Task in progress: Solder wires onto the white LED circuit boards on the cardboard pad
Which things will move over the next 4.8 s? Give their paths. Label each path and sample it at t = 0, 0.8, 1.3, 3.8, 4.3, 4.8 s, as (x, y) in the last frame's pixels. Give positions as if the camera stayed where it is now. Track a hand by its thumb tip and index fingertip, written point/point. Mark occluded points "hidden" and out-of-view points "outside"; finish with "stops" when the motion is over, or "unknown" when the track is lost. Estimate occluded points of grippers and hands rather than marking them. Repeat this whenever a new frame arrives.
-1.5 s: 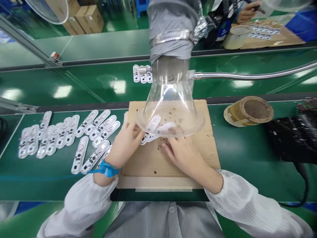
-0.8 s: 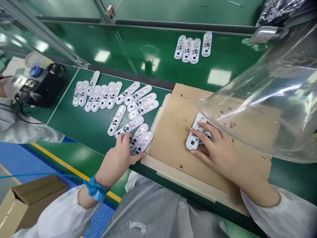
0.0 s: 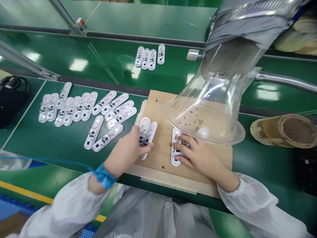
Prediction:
white LED circuit board: (108, 138) (129, 137) (164, 132) stops
white LED circuit board: (144, 132) (172, 134) stops
white LED circuit board: (150, 138) (168, 130) (183, 131) stops
white LED circuit board: (176, 146) (173, 138) (195, 127) (190, 133) stops
white LED circuit board: hidden (193, 129) (206, 123) (199, 130) stops
left hand: (151, 144)/(140, 135) (134, 138)/(124, 138) (164, 136)/(158, 135) (189, 216)/(177, 207) (169, 133)/(162, 139) (171, 127)/(168, 128)
right hand: (176, 156)/(173, 144) (159, 148)/(159, 129) (185, 144)/(187, 124) (217, 212)/(205, 202) unknown

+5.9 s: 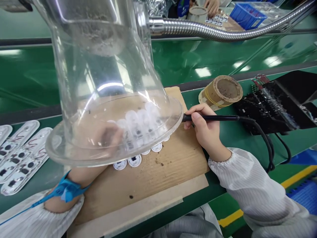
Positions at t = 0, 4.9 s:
black soldering iron: (201, 118) (193, 140)
right hand: (192, 111)/(187, 115) (175, 132)/(172, 133)

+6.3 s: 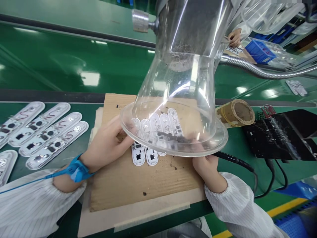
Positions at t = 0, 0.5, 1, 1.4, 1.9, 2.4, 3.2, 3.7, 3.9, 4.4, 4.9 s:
black soldering iron: (209, 151) (204, 156) (204, 163) (199, 156) (198, 156) (201, 157) (189, 162) (195, 163) (183, 160) (181, 160) (179, 160)
right hand: (189, 140)/(186, 138) (183, 146)/(179, 142) (188, 153)/(185, 152) (186, 148)/(181, 150) (183, 148)/(179, 153) (189, 147)/(183, 148) (176, 155)/(172, 153) (184, 156)/(179, 155) (170, 156)/(170, 150) (167, 155)/(166, 149) (164, 156)/(165, 150)

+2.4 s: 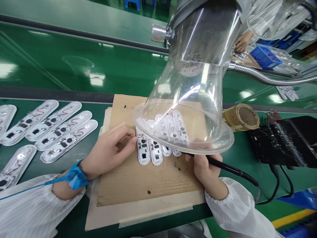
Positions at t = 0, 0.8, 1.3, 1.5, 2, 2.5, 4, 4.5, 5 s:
black soldering iron: (206, 159) (194, 163) (200, 164) (188, 161) (186, 161) (184, 161) (181, 163) (180, 163) (179, 165)
left hand: (134, 137)/(134, 141) (135, 137)/(137, 142) (126, 132)/(124, 139) (127, 133)/(125, 140) (127, 134)/(125, 140) (131, 134)/(131, 140) (128, 134)/(128, 140) stops
right hand: (194, 149)/(188, 150) (181, 156)/(177, 154) (189, 157)/(185, 156) (176, 156)/(175, 151) (172, 155)/(171, 150) (169, 157)/(171, 151) (167, 159)/(166, 152) (167, 158)/(165, 152) (166, 160)/(163, 157)

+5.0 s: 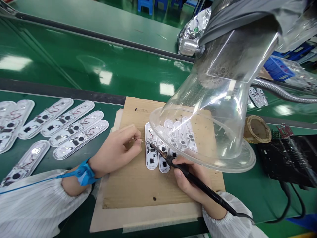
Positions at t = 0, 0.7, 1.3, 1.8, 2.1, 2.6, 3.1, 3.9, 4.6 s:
black soldering iron: (188, 175) (194, 173) (198, 170) (198, 171) (197, 170) (197, 170) (198, 170) (200, 171) (201, 171)
right hand: (175, 168)/(172, 165) (180, 165)/(180, 161) (187, 159)/(185, 174) (186, 160)/(184, 174) (186, 160)/(185, 173) (186, 160)/(185, 173) (186, 163)/(179, 157) (190, 162)/(187, 172) (189, 160)/(186, 175)

